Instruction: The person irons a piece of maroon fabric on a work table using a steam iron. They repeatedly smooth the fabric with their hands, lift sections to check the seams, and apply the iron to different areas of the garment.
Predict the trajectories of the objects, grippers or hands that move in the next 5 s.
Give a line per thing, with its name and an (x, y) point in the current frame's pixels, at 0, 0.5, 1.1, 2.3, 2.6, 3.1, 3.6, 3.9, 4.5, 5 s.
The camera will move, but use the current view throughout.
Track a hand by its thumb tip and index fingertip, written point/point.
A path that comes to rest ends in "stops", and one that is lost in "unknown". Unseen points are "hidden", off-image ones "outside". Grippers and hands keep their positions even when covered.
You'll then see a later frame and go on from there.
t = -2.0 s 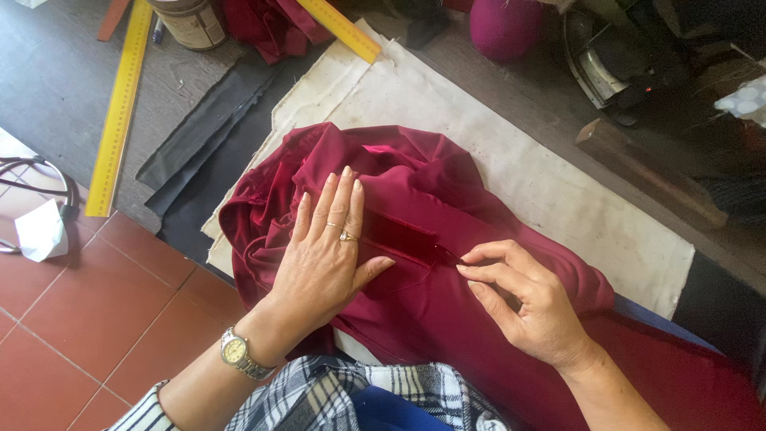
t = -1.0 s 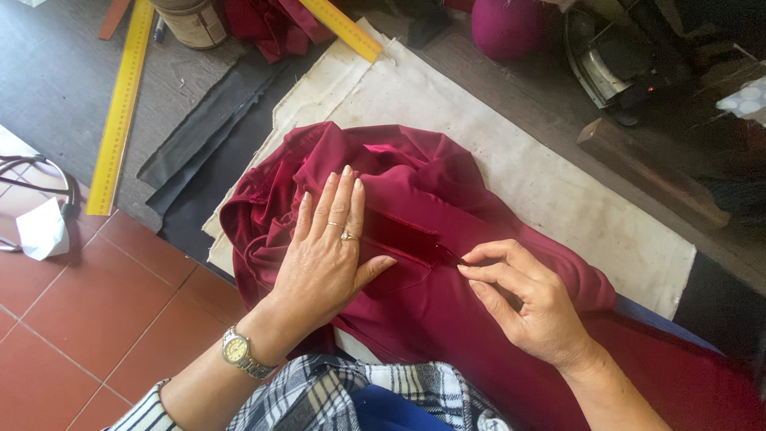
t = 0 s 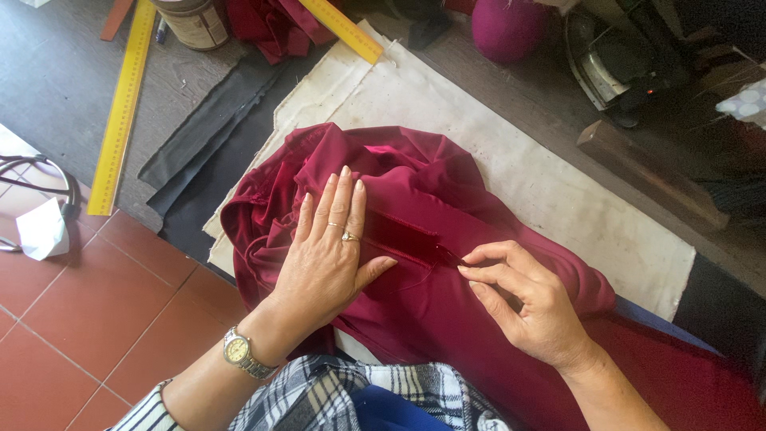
left hand: (398, 267)/(366, 189) (397, 265)/(365, 188) (398, 265)/(366, 189) (357, 166)/(340, 185) (351, 165)/(332, 185) (345, 164)/(328, 189) (342, 166)/(312, 192) (343, 160)/(306, 189) (320, 171)/(314, 169) (353, 330)/(373, 322)

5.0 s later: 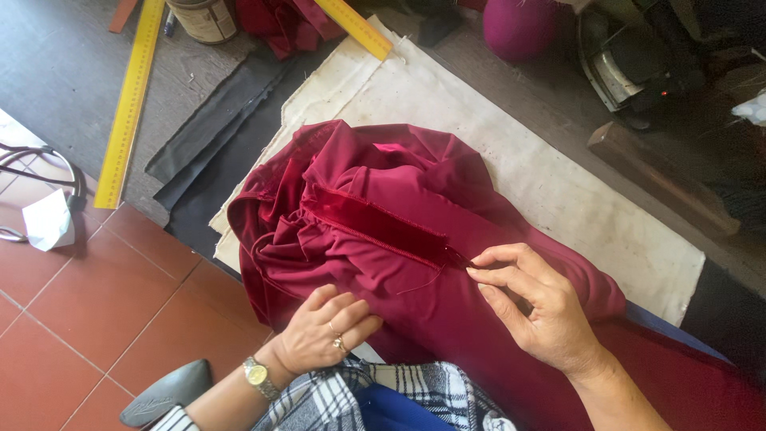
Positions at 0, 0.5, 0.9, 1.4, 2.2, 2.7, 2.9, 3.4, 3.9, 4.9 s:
left hand: (361, 331)/(381, 323) (387, 329)/(407, 324) (396, 351)/(407, 352) (431, 361)/(455, 351) (368, 192)/(335, 199) (359, 185)/(316, 197) (360, 189)/(335, 183) (336, 255)/(319, 226) (399, 336)/(416, 331) (433, 357)/(454, 350)
right hand: (483, 292)/(471, 284) (482, 292)/(470, 283) (483, 291)/(471, 283) (482, 293)/(471, 282) (464, 310)/(471, 282) (464, 315)/(473, 283) (463, 315)/(472, 281) (465, 315)/(473, 283) (471, 323)/(474, 286) (493, 292)/(475, 280)

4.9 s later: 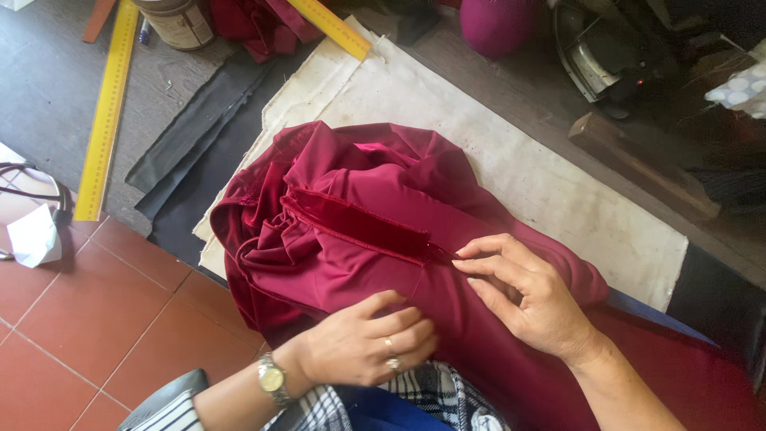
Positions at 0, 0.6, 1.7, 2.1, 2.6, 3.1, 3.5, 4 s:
left hand: (416, 355)/(437, 347) (327, 255)/(322, 243) (307, 216)/(300, 185) (326, 217)/(306, 219) (325, 208)/(314, 163) (420, 292)/(449, 253) (452, 310)/(459, 261) (471, 321)/(483, 266)
right hand: (474, 287)/(456, 276) (468, 296)/(455, 278) (467, 297)/(455, 277) (467, 296)/(456, 276) (467, 295)/(456, 275) (477, 297)/(467, 276) (486, 300)/(478, 277) (492, 301)/(488, 288)

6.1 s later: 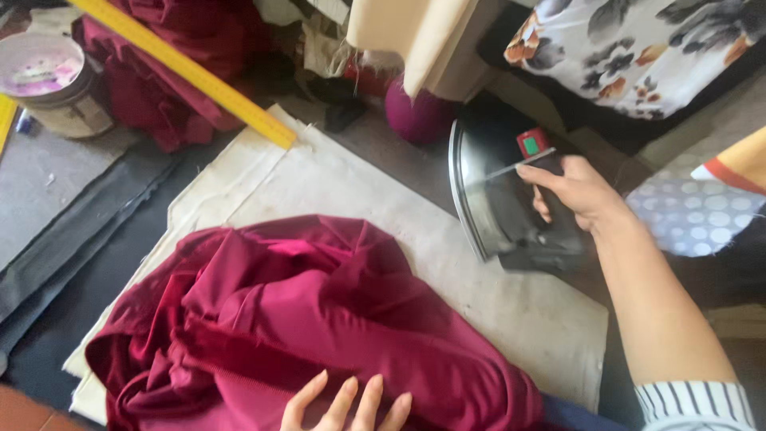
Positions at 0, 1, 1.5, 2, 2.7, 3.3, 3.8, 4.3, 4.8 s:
maroon garment: (329, 341) (332, 362) (327, 366) (324, 365) (318, 382) (328, 390) (326, 425) (326, 385) (330, 374)
steam iron with red knob: (515, 198) (473, 274) (488, 293) (456, 267) (464, 290) (470, 289) (524, 264) outside outside
left hand: (393, 404)/(405, 396) outside/(410, 405) outside/(404, 410) outside/(404, 413) outside/(407, 421) outside outside/(221, 401) (197, 404)/(204, 344) (193, 377)/(199, 353)
right hand: (518, 175)/(539, 190) (454, 244)/(499, 275) (482, 261)/(517, 291) (448, 234)/(484, 262) (463, 254)/(504, 283) (467, 254)/(493, 278) (528, 222)/(556, 257) outside outside

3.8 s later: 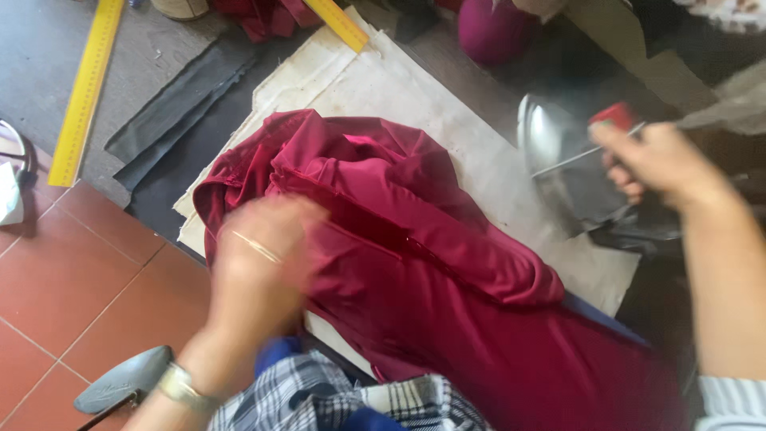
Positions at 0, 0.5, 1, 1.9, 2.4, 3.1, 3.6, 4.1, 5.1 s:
maroon garment: (395, 254) (385, 247) (389, 239) (371, 220) (370, 222) (389, 240) (390, 240) (383, 233) (391, 244)
steam iron with red knob: (580, 168) (572, 321) (465, 332) (417, 289) (419, 296) (490, 401) (483, 396) (427, 311) (449, 384)
left hand: (314, 245)/(321, 218) (288, 239)/(290, 201) (284, 220)/(287, 206) (319, 182)/(300, 190) (312, 181)/(293, 188) (298, 202)/(278, 204) (297, 223)/(291, 206) (290, 208)/(269, 205) (278, 227)/(249, 218)
right hand: (592, 135)/(611, 172) (620, 303)/(631, 352) (472, 349)/(491, 344) (413, 300)/(435, 294) (413, 302)/(441, 293) (509, 428)/(528, 421) (499, 423)/(517, 415) (421, 330)/(462, 308) (452, 414)/(485, 386)

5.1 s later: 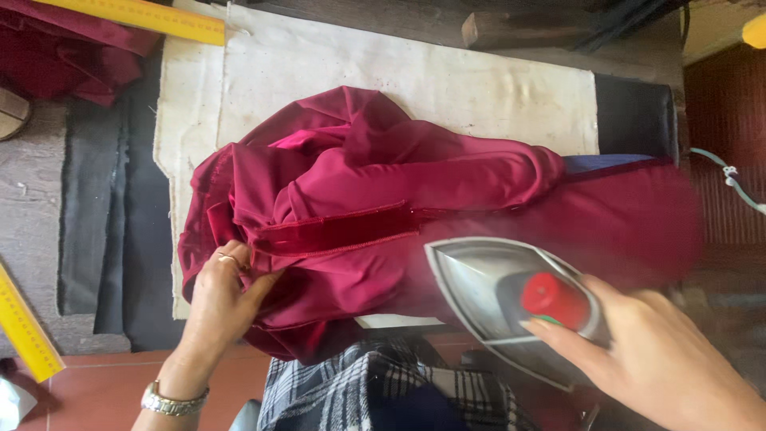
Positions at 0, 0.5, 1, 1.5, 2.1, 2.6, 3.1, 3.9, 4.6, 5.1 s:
maroon garment: (389, 220) (391, 220) (393, 221) (378, 225) (392, 222) (382, 215) (388, 217) (369, 217) (406, 216) (406, 216)
steam iron with red knob: (521, 309) (575, 339) (493, 287) (406, 244) (585, 324) (468, 284) (516, 300) (421, 248) (585, 248) (736, 144)
left hand: (281, 276)/(250, 288) (271, 275)/(252, 276) (281, 289)/(249, 292) (288, 293)/(261, 294) (296, 294)/(262, 255) (274, 272)/(252, 272) (270, 272)/(253, 268) (283, 278)/(252, 285) (362, 80)/(356, 64) (504, 16)/(512, 7)
right hand: (540, 333)/(549, 291) (597, 348)/(598, 329) (511, 303)/(530, 293) (403, 249)/(439, 246) (609, 327)/(621, 312) (470, 316)/(511, 268) (525, 356)/(562, 310) (420, 265)/(469, 238) (623, 265)/(618, 241) outside

